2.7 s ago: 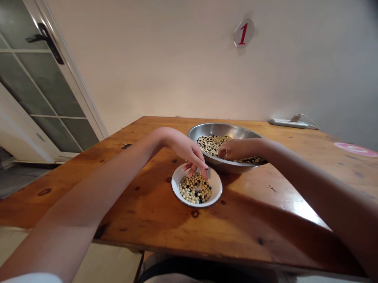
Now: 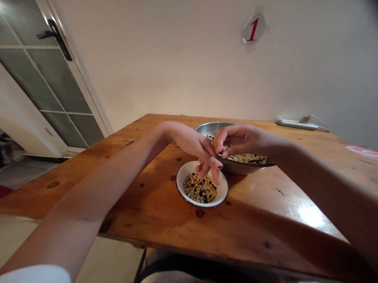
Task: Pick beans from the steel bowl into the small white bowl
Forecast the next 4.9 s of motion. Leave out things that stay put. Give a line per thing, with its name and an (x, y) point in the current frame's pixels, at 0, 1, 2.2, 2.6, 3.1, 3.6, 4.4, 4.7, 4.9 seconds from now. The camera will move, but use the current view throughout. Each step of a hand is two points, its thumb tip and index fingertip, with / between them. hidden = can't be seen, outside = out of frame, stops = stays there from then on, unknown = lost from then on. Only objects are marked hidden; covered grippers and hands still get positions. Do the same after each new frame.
left hand: (219, 171)/(218, 187) (221, 165)/(222, 185) (220, 162)/(220, 182) (220, 162)/(219, 183) (220, 164)/(220, 182) (213, 168)/(218, 178) (206, 169)/(207, 170) (206, 163)/(207, 164) (206, 162)/(208, 163)
right hand: (222, 158)/(219, 152) (222, 151)/(218, 146) (224, 152)/(220, 146) (224, 152)/(218, 147) (221, 158)/(214, 150) (217, 156)/(217, 156) (210, 155)/(209, 153) (223, 160)/(217, 163) (229, 165)/(221, 171)

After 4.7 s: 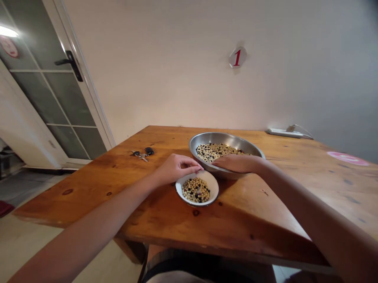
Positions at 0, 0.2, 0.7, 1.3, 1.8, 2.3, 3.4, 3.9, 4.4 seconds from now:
small bean: hidden hidden hidden (214, 156) (206, 165) (204, 166) (203, 167) (200, 166) (204, 168)
left hand: (201, 169)/(202, 170) (200, 168)/(202, 168) (201, 171)/(203, 171) (201, 171)/(204, 173) (202, 172)/(201, 176) (201, 174)/(195, 179) stops
right hand: (216, 166)/(211, 169) (221, 170)/(215, 176) (216, 163)/(215, 165) (220, 153)/(215, 158) (208, 166)/(205, 165) (208, 165)/(204, 167) (207, 167)/(201, 170) (208, 167)/(198, 168) (208, 168)/(201, 162)

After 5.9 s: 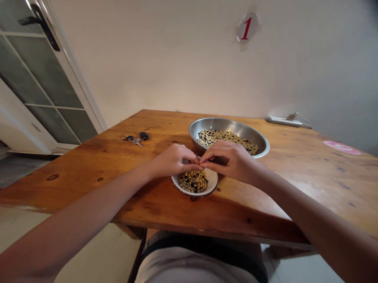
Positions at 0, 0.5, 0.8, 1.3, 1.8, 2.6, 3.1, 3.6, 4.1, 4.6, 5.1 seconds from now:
green bean: hidden hidden hidden hidden hidden hidden hidden hidden hidden (219, 142) (210, 156)
left hand: (206, 171)/(200, 170) (202, 160)/(198, 158) (205, 164)/(197, 161) (204, 165)/(196, 163) (204, 164)/(197, 160) (206, 167)/(200, 160) stops
right hand: (203, 164)/(202, 165) (202, 166)/(202, 166) (202, 165)/(202, 166) (202, 168)/(202, 168) (204, 164)/(202, 166) (205, 163)/(202, 164) (230, 154)/(224, 159) unknown

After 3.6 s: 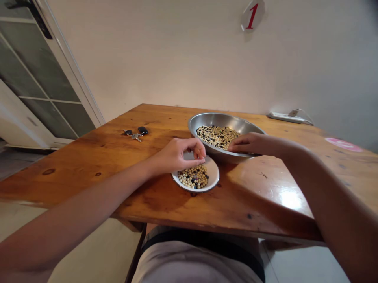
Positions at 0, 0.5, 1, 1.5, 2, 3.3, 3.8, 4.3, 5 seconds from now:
green bean: hidden hidden (221, 136) (211, 151) (211, 151) (210, 151) (209, 151) (203, 154) (204, 157)

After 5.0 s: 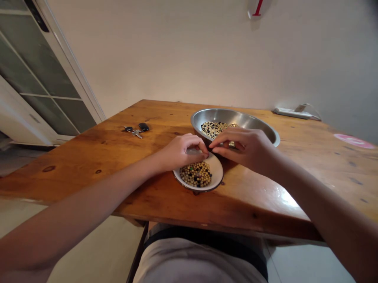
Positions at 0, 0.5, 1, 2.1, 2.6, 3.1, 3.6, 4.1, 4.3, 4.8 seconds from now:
green bean: (207, 154) (190, 171) (190, 171) (190, 171) hidden hidden hidden hidden hidden hidden
yellow bean: hidden hidden hidden (229, 138) (213, 148) stops
right hand: (216, 147)/(212, 149) (230, 146)/(233, 155) unknown

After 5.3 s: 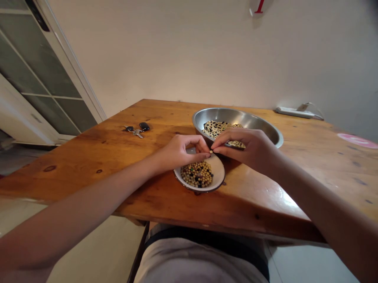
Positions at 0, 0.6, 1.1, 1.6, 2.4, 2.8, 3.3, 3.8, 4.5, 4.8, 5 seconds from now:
yellow bean: hidden hidden hidden hidden (229, 136) (224, 144) (215, 150) (214, 150) (212, 152) stops
right hand: (215, 149)/(214, 151) (216, 149)/(213, 148) (240, 148)/(231, 155) (235, 144)/(231, 148) (233, 135)/(227, 129) (227, 142)/(226, 136) (220, 152)/(221, 146) (218, 151)/(221, 146) (217, 154)/(215, 145) (216, 154)/(212, 148) (216, 155)/(212, 148)

